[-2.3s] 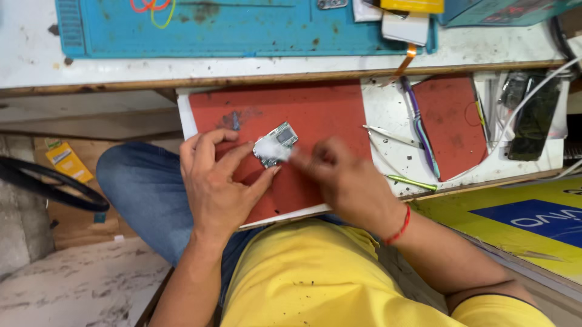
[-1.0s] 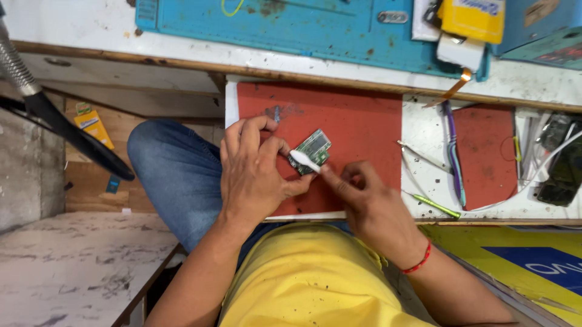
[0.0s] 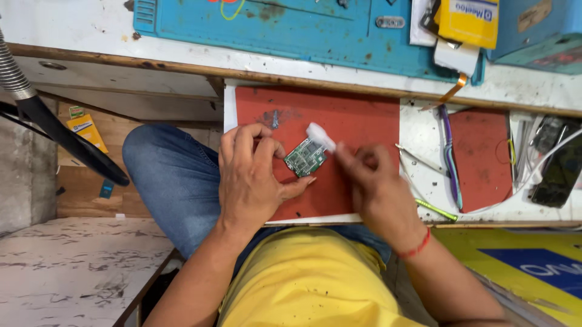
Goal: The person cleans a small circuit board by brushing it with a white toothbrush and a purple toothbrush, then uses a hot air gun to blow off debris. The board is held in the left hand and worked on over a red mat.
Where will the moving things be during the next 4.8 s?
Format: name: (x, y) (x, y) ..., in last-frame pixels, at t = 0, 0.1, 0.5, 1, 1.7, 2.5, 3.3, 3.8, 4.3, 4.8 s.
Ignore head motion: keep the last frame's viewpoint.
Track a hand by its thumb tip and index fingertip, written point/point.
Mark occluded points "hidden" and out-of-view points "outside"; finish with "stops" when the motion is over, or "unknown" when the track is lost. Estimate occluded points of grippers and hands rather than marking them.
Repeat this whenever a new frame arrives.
white toothbrush: (334, 148) (315, 174) (326, 167) (314, 160) (327, 152) (313, 175) (335, 145) (337, 142) (330, 151) (321, 158)
left hand: (307, 179)/(280, 155) (305, 175)/(281, 155) (305, 179)/(287, 157) (306, 178)/(283, 139) (299, 175)/(286, 152) (301, 177)/(283, 155) (302, 173)/(283, 152) (303, 174)/(283, 154) (302, 171)/(282, 152) (301, 171)/(282, 149)
right hand: (361, 183)/(340, 150) (353, 201)/(321, 169) (362, 197)/(328, 164) (343, 185)/(318, 160) (357, 178)/(331, 153) (346, 197)/(321, 175) (358, 175)/(337, 146) (360, 172)/(340, 142) (361, 184)/(334, 154) (352, 184)/(326, 157)

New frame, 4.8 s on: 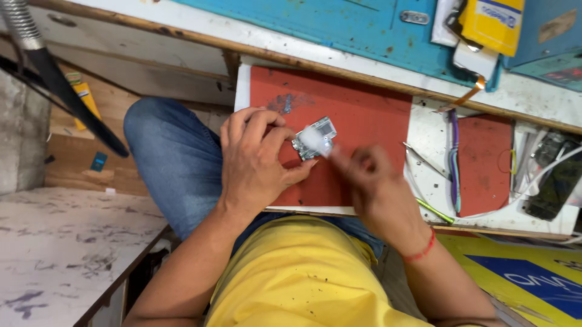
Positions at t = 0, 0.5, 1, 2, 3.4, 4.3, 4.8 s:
white toothbrush: (329, 152) (319, 166) (324, 164) (341, 135) (327, 164) (329, 149) (325, 159)
left hand: (308, 164)/(292, 139) (305, 164)/(291, 141) (306, 165)/(291, 139) (308, 163)/(290, 137) (309, 165)/(291, 117) (305, 161)/(293, 136) (310, 162)/(287, 133)
right hand: (357, 181)/(335, 152) (350, 186)/(324, 159) (360, 193)/(328, 163) (363, 168)/(342, 137) (356, 189)/(326, 154) (359, 180)/(334, 149) (354, 187)/(330, 156)

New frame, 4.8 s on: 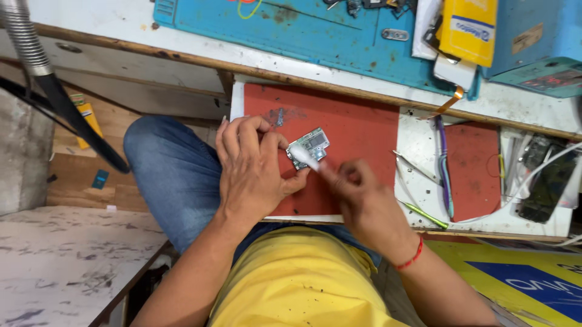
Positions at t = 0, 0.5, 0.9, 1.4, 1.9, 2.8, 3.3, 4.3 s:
white toothbrush: (317, 167) (315, 167) (330, 160) (315, 169) (313, 174) (324, 155) (316, 170) (323, 172)
right hand: (347, 192)/(322, 165) (348, 187)/(321, 155) (360, 187)/(335, 158) (349, 194)/(321, 164) (347, 196)/(319, 168) (353, 185)/(328, 154) (347, 192)/(320, 165) (355, 201)/(327, 170)

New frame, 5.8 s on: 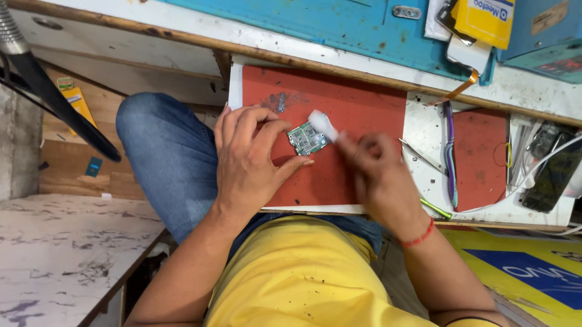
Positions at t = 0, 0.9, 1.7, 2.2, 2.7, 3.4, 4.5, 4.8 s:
white toothbrush: (336, 137) (342, 125) (322, 149) (319, 153) (316, 161) (321, 150) (320, 142) (340, 167)
small green circuit board: (309, 136) (313, 132) (310, 136) (310, 135) (312, 139) (313, 135) (319, 164) (319, 164)
left hand: (309, 161)/(289, 126) (307, 158)/(288, 132) (307, 164)/(289, 133) (301, 160)/(288, 134) (303, 161)/(281, 131) (306, 159)/(284, 133) outside outside/(419, 316)
right hand: (360, 171)/(339, 141) (358, 156)/(342, 126) (353, 179)/(329, 150) (355, 178)/(324, 151) (351, 180)/(320, 152) (352, 175)/(326, 148) (334, 166)/(327, 143) (351, 180)/(338, 159)

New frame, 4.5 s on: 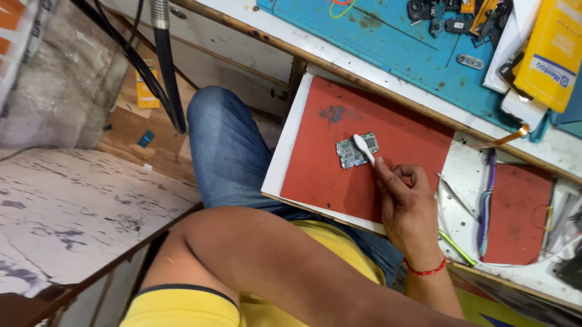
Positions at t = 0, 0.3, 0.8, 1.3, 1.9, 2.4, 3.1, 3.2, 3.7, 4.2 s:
white toothbrush: (373, 161) (388, 185) (381, 172) (396, 155) (383, 166) (380, 171) (388, 159) (378, 164) (367, 172) (364, 176)
small green circuit board: (356, 150) (356, 150) (356, 150) (365, 155) (368, 148) (367, 156) stops
left hand: outside/(498, 300) outside/(449, 278) (404, 209)/(384, 157) (360, 178)/(350, 148) (358, 174)/(349, 145) (393, 263)/(370, 253) (367, 188)/(355, 138) (356, 179)/(346, 146) (354, 177)/(346, 149) (354, 175)/(347, 145)
right hand: (383, 184)/(379, 162) (396, 199)/(387, 177) (391, 208)/(384, 173) (411, 186)/(399, 154) (409, 198)/(388, 162) (394, 197)/(383, 169) (406, 192)/(392, 161) (403, 198)/(382, 165) (395, 200)/(372, 170) (394, 199)/(370, 168)

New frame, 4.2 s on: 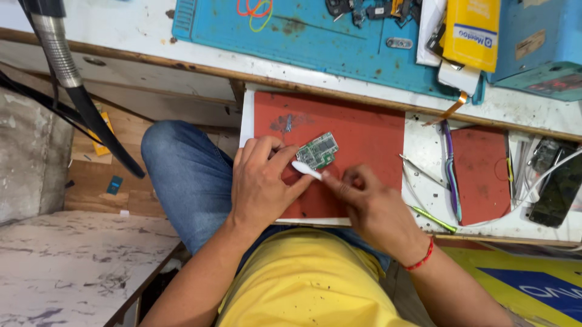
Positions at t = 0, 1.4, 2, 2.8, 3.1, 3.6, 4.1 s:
white toothbrush: (320, 177) (318, 180) (343, 155) (321, 182) (334, 166) (345, 152) (351, 146)
right hand: (354, 194)/(325, 169) (348, 201)/(324, 175) (361, 188)/(346, 156) (350, 203)/(328, 177) (363, 196)/(338, 166) (367, 180)/(349, 152) (366, 169)/(349, 142)

